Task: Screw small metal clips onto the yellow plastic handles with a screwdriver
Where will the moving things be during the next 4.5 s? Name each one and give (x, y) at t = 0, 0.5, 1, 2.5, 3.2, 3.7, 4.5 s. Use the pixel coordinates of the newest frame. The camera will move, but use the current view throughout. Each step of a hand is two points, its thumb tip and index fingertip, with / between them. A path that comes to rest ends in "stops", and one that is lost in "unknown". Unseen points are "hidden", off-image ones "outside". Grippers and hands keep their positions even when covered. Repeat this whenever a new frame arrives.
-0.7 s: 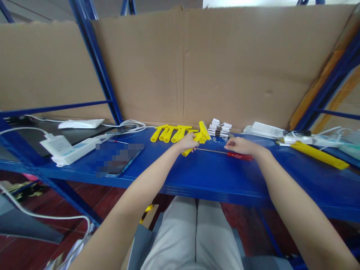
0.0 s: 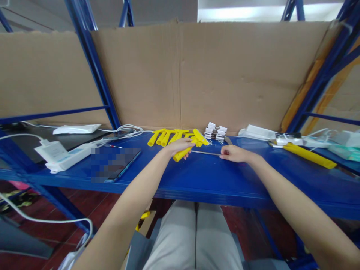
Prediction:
red-handled screwdriver: (219, 154) (220, 149) (221, 146) (221, 144) (221, 140) (219, 139) (218, 143)
left hand: (196, 144)/(195, 145) (193, 143)/(192, 142) (189, 143)/(196, 134) (191, 141)/(194, 134) (192, 137)/(194, 130) (193, 134)/(193, 127) (190, 135)/(192, 126)
right hand: (220, 155)/(223, 157) (223, 151)/(226, 153) (225, 147)/(228, 149) (223, 146)/(228, 147) (224, 142)/(226, 145) (222, 141)/(222, 145) (216, 145)/(219, 149)

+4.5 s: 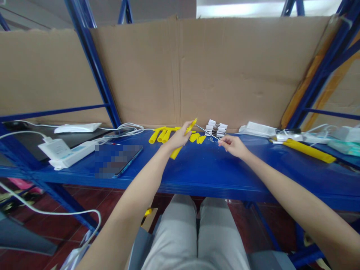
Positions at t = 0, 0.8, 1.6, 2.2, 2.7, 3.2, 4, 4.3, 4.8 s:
red-handled screwdriver: (218, 140) (219, 140) (220, 140) (219, 140) (217, 138) (216, 137) (215, 135) stops
left hand: (191, 132)/(193, 123) (192, 132)/(195, 122) (193, 131)/(195, 121) (193, 131)/(194, 122) (189, 131)/(192, 121) (191, 129)/(190, 120) (191, 126)/(190, 118) stops
right hand: (217, 141)/(219, 145) (217, 142)/(219, 147) (218, 143)/(222, 146) (218, 142)/(216, 144) (219, 142)/(218, 146) (219, 142)/(217, 140) (218, 142)/(220, 141) (218, 141)/(219, 143) (221, 139)/(223, 135)

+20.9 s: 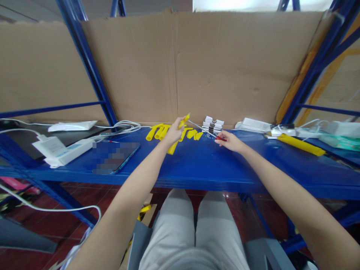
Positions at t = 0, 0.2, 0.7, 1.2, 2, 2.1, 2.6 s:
yellow plastic T-shaped handle: (178, 135) (178, 135) (178, 135) (179, 135) (177, 137) (177, 138) (175, 142)
left hand: (183, 126)/(185, 118) (183, 126)/(185, 118) (184, 125)/(185, 118) (185, 126)/(185, 118) (185, 129)/(186, 121) (184, 130)/(187, 123) (184, 134)/(187, 127)

